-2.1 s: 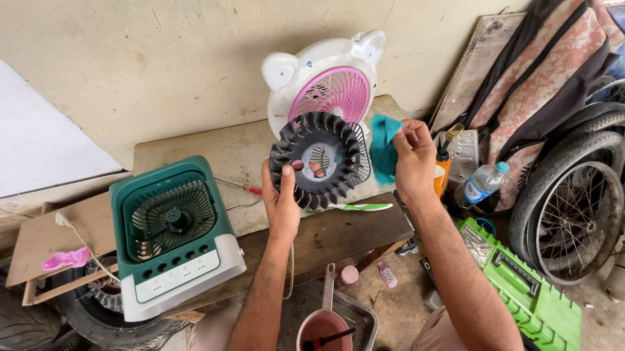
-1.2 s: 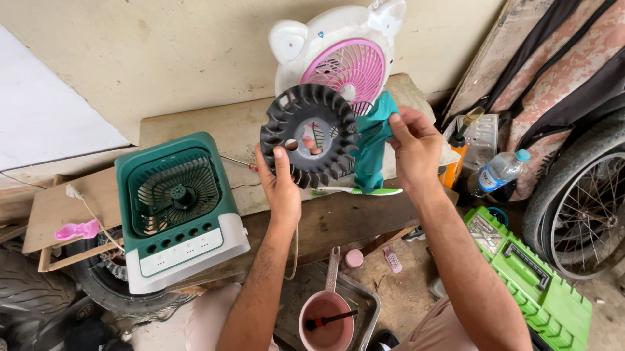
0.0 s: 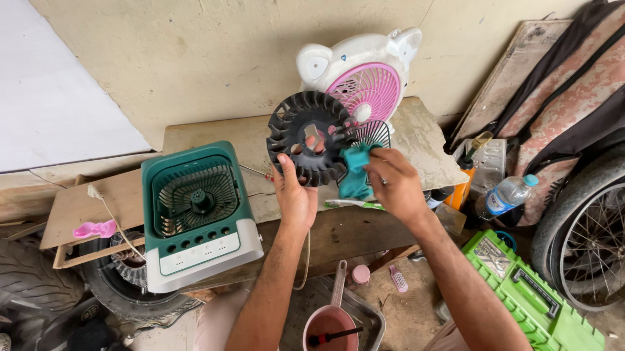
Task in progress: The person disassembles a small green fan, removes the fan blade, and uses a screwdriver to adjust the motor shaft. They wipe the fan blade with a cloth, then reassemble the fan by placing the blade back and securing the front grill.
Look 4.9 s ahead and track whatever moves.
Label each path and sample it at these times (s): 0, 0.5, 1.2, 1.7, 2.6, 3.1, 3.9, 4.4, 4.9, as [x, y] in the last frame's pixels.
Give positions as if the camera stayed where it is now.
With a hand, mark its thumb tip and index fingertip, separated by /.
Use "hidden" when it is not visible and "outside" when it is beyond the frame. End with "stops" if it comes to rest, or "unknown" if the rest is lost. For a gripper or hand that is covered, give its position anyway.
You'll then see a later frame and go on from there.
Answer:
black round fan impeller: [311, 138] [357, 149] [342, 146] [355, 154] [388, 138] [434, 140] [412, 155] stops
teal cloth: [356, 171] [351, 167] [399, 157] [409, 144] [390, 190] stops
green square fan grill: [363, 144] [363, 144] [363, 144] [363, 144] [363, 144] [363, 144] [365, 149] [340, 158] [309, 172]
left hand: [281, 160]/[291, 141] [330, 170]/[334, 149] [355, 196]/[364, 170] [361, 204]/[381, 183] [393, 191]/[417, 168] [349, 154]/[340, 135] [332, 147]/[327, 134] [310, 146]/[306, 133] [322, 184]/[331, 195]
right hand: [367, 167]/[364, 159] [362, 167]/[358, 154] [406, 144]/[407, 137] [421, 133]/[427, 135] [453, 124]/[422, 135] [467, 135]/[460, 146] [429, 159]/[449, 166] [368, 163]/[354, 155] [323, 176]/[325, 173]

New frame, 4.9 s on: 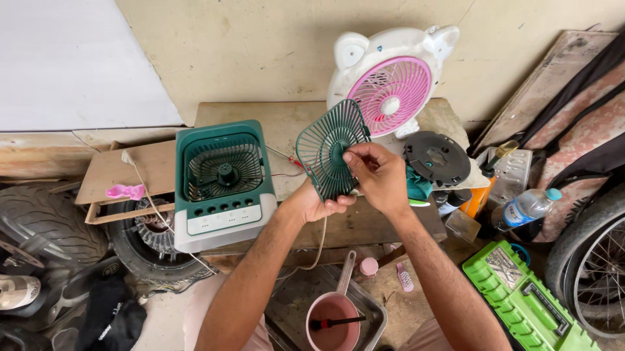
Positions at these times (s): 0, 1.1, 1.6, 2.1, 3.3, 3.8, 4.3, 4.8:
green square fan grill: [336, 150] [351, 160] [344, 159] [308, 163] [226, 154] [213, 164] [211, 161] [215, 164]
left hand: [344, 168]/[352, 179] [331, 153]/[324, 140] [329, 152]/[331, 139] [303, 148]/[333, 149] [168, 152]/[169, 148] [182, 163]/[177, 154] [187, 162]/[180, 154] [195, 162]/[178, 156]
right hand: [347, 158]/[349, 156] [347, 181]/[349, 169] [350, 172]/[346, 158] [328, 164]/[359, 124] [262, 139]/[266, 127] [250, 146]/[255, 132] [249, 144]/[252, 132] [250, 148]/[257, 135]

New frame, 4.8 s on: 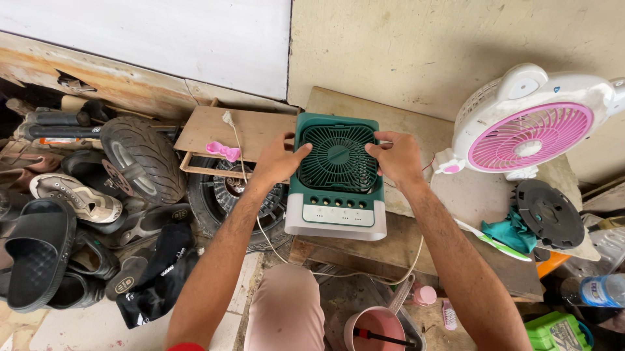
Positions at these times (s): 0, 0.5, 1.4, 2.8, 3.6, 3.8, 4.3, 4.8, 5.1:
green square fan grill: [338, 155] [338, 156] [336, 153] [346, 154] [340, 138] [335, 149] [333, 150] [342, 152] [343, 152]
left hand: [310, 145]/[290, 133] [314, 145]/[295, 133] [311, 140]/[296, 136] [338, 122]/[334, 123] [318, 139]/[304, 139] [308, 142]/[293, 128] [306, 146]/[300, 135] [303, 139]/[294, 123] [299, 140]/[296, 139]
right hand: [368, 148]/[375, 136] [362, 148]/[373, 157] [362, 145]/[371, 158] [375, 122]/[371, 118] [370, 131]/[368, 124] [364, 137]/[369, 130] [361, 139]/[368, 132] [371, 139]/[373, 133] [374, 138]/[377, 133]

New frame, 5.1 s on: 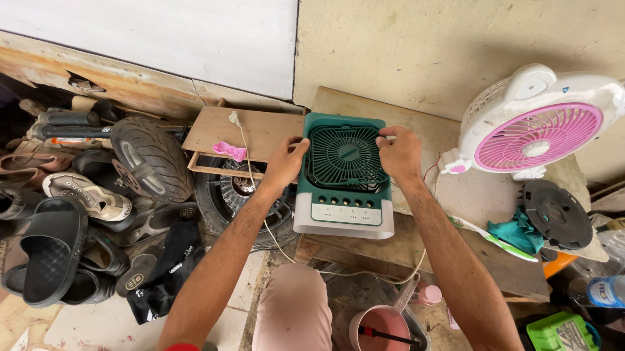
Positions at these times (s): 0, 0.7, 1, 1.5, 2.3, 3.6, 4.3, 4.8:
left hand: [304, 142]/[301, 140] [321, 150]/[301, 140] [345, 173]/[309, 125] [344, 187]/[345, 166] [342, 184]/[339, 165] [340, 185]/[336, 175] [340, 186]/[334, 177] [342, 182]/[331, 154]
right hand: [380, 139]/[382, 133] [377, 139]/[382, 133] [375, 138]/[378, 140] [370, 138]/[378, 142] [377, 142]/[378, 136] [372, 150]/[376, 142] [365, 174]/[371, 143] [371, 173]/[384, 146]

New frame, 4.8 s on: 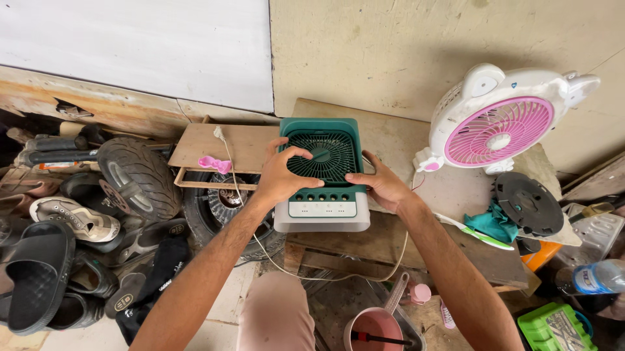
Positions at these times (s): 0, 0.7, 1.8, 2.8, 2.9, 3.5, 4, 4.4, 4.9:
green square fan grill: [321, 155] [356, 136] [401, 143] [369, 147] [361, 146] [356, 152] [355, 149] stops
green and white fan body: [321, 175] [359, 153] [411, 149] [376, 148] [367, 147] [359, 150] [357, 147] [354, 144] [352, 142]
left hand: [321, 187]/[309, 161] [354, 183]/[319, 103] [391, 168]/[326, 94] [350, 161]/[325, 141] [343, 157]/[318, 139] [351, 163]/[313, 131] [309, 144]/[305, 129] stops
right hand: [348, 176]/[361, 151] [385, 171]/[406, 125] [421, 172]/[450, 126] [396, 157]/[397, 142] [386, 156]/[392, 138] [359, 159]/[387, 128] [353, 159]/[363, 151] [347, 155]/[361, 145] [352, 143]/[371, 133]

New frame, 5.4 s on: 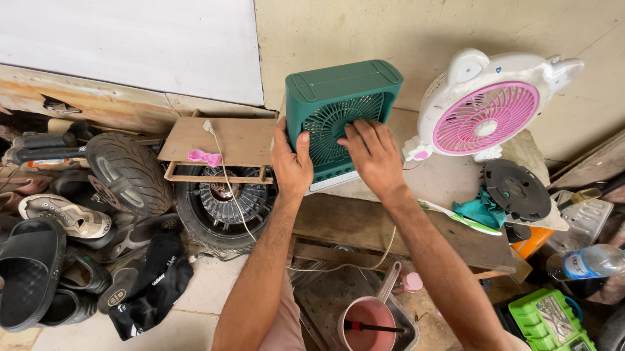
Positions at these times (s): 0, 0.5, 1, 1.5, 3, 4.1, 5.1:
green square fan grill: [342, 129] [345, 128] [342, 121] [339, 117] [379, 90] [392, 97] [348, 139]
green and white fan body: [339, 126] [342, 126] [339, 122] [338, 121] [378, 92] [392, 95] [333, 130]
left hand: [305, 133]/[291, 116] [306, 133]/[291, 117] [320, 139]/[299, 121] [316, 136]/[294, 119] [354, 106]/[335, 89] [362, 107]/[348, 95] [305, 165]/[310, 177]
right hand: [341, 142]/[349, 128] [343, 134]/[351, 128] [373, 131]/[394, 114] [373, 153]/[378, 133] [380, 174]/[373, 167] [395, 189]/[400, 189] [409, 145]/[406, 141]

